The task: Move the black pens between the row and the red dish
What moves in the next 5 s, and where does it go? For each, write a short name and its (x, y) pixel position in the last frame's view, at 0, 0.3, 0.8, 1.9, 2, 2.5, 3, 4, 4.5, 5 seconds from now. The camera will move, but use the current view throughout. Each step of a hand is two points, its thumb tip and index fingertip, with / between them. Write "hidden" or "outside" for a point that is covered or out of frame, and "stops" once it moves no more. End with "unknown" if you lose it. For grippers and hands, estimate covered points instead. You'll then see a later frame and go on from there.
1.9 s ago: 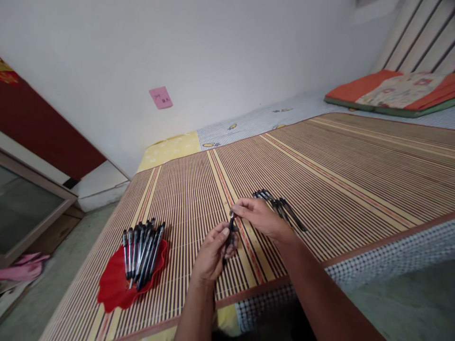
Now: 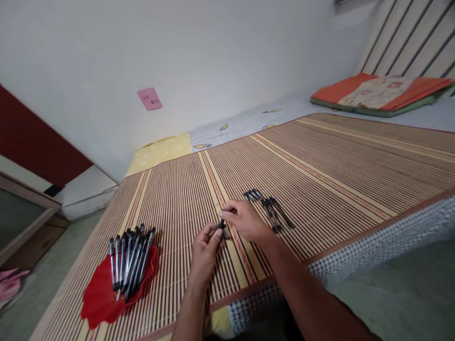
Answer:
black gel pen: (219, 233) (212, 230) (207, 237) (215, 237) (216, 237) (217, 231) (219, 231) (113, 261) (113, 267) (107, 275)
clear and black pen cap: hidden hidden hidden (230, 198) (230, 197) (221, 212) (221, 216) (107, 243) (110, 252) (107, 256)
left hand: (224, 228)/(224, 228) (216, 224)/(214, 224) (211, 224)/(207, 226) (220, 228)/(218, 229) (221, 228)/(219, 229) (221, 230)/(218, 226) (221, 232)/(216, 225) (120, 254)/(116, 255) (124, 260)/(117, 259) outside
right hand: (220, 213)/(223, 217) (218, 209)/(217, 207) (233, 212)/(235, 211) (227, 200)/(230, 199) (227, 200)/(230, 199) (220, 218)/(221, 215) (217, 223)/(220, 222) (217, 221)/(220, 221) (216, 223)/(220, 224) (214, 235)/(219, 235)

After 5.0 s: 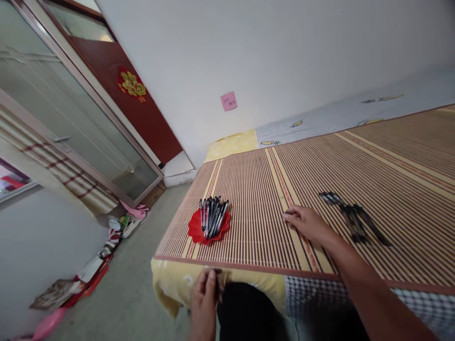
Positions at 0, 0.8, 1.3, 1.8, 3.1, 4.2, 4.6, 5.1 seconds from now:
left hand: (214, 270)/(218, 271) (224, 302)/(254, 301) (225, 301)/(260, 299) (225, 302)/(258, 302) outside (273, 280)/(270, 294) (285, 201)/(278, 211) (278, 200)/(275, 209)
right hand: (280, 215)/(283, 217) (375, 300)/(306, 292) (354, 296)/(299, 289) (354, 300)/(308, 304) (358, 303)/(320, 309) (353, 318)/(337, 305) (352, 212)/(346, 209) (339, 220)/(339, 221)

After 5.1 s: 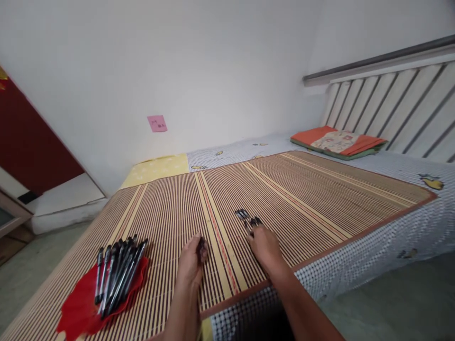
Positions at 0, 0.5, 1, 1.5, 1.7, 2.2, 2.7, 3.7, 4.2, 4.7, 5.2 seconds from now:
clear pen barrel with black grip: hidden (228, 246) (219, 249) (222, 249) (222, 249) (232, 243) (242, 238) (245, 243) (246, 245) (232, 245) (226, 243)
left hand: (202, 231)/(202, 240) (216, 240)/(215, 245) (221, 241)/(217, 243) (217, 238)/(213, 237) (218, 239)/(214, 241) (224, 238)/(225, 235) (231, 245)/(230, 248) unknown
right hand: (250, 236)/(250, 237) (232, 241)/(231, 240) (257, 233)/(257, 230) (258, 234)/(259, 232) (256, 235)/(257, 235) (232, 235)/(232, 238) (238, 222)/(235, 222) (259, 228)/(258, 228) (253, 231)/(253, 233) (233, 239)/(232, 242) (227, 244)/(227, 246)

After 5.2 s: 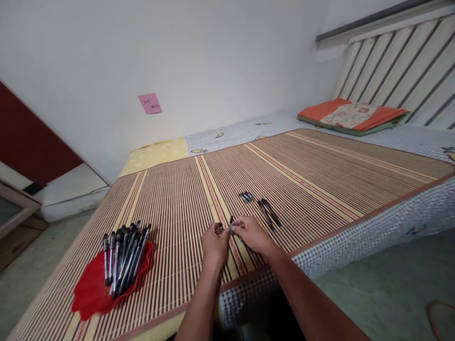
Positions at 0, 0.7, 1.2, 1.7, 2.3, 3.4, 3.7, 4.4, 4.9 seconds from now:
clear pen barrel with black grip: (230, 227) (229, 225) (232, 227) (232, 231) (234, 237) (213, 227) (213, 227) (218, 230) (220, 229)
thin pen refill with tip: hidden (254, 214) (259, 200) (259, 200) (238, 214) hidden hidden hidden hidden
left hand: (226, 229)/(224, 226) (231, 229)/(230, 231) (233, 229)/(236, 230) (234, 231)/(239, 231) (235, 230)/(237, 231) (215, 220)/(217, 220) (215, 220)/(217, 224) (219, 220)/(224, 224) (221, 221)/(225, 223)
right hand: (231, 228)/(231, 229) (258, 197)/(258, 199) (275, 187)/(274, 187) (270, 188)/(270, 187) (241, 208)/(238, 208) (213, 203)/(208, 206) (212, 206)/(211, 208) (216, 209)/(215, 209) (218, 207)/(218, 209)

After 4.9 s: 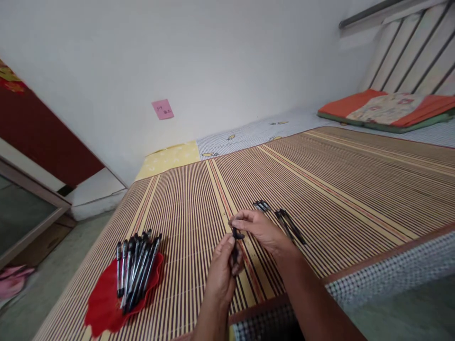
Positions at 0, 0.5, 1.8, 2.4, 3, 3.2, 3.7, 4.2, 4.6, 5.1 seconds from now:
clear pen barrel with black grip: (234, 247) (234, 246) (221, 242) (224, 239) (233, 257) (231, 255) (223, 251) (209, 244) (209, 240) (214, 241)
left hand: (234, 236)/(239, 238) (235, 237)/(239, 239) (230, 240)/(226, 233) (233, 239)/(227, 234) (234, 240)/(231, 239) (231, 239)/(230, 238) (219, 236)/(218, 236) (201, 235)/(199, 238) (205, 236)/(203, 233) (210, 235)/(208, 237)
right hand: (232, 221)/(231, 222) (232, 219)/(231, 221) (222, 223)/(225, 227) (226, 230)/(222, 224) (230, 227)/(225, 217) (229, 227)/(224, 218) (227, 227)/(221, 220) (224, 263)/(222, 250) (227, 248)/(227, 247) (227, 246)/(230, 252)

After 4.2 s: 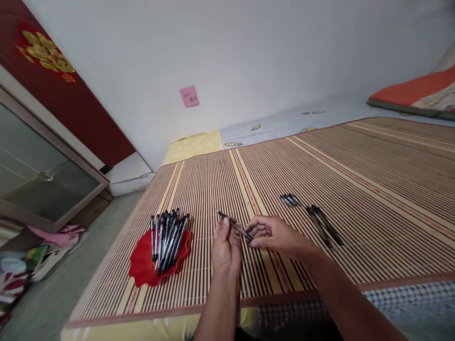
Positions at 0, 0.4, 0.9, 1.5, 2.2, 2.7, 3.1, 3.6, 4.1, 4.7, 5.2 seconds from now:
clear pen barrel with black grip: (235, 226) (236, 223) (240, 225) (243, 233) (257, 234) (263, 230) (266, 231) (255, 227) (145, 242) hidden hidden
clear and black pen cap: (294, 199) (294, 199) (294, 199) (286, 200) (275, 202) (270, 207) (270, 215) (257, 214) (149, 228) hidden hidden
left hand: (228, 217)/(225, 220) (234, 218)/(230, 216) (238, 218)/(235, 220) (241, 217)/(241, 218) (261, 223)/(261, 225) (271, 229)/(268, 229) (269, 230)/(257, 224) (260, 226)/(253, 227) (161, 235)/(156, 236) (131, 228)/(135, 228) (232, 221)/(236, 226)
right hand: (251, 246)/(248, 234) (254, 233)/(253, 232) (255, 231)/(255, 237) (294, 208)/(289, 207) (272, 205)/(271, 205) (269, 209)/(265, 208) (267, 218)/(267, 221) (268, 211)/(266, 217) (273, 214)/(271, 215) (317, 184)/(313, 187) (342, 184)/(336, 186)

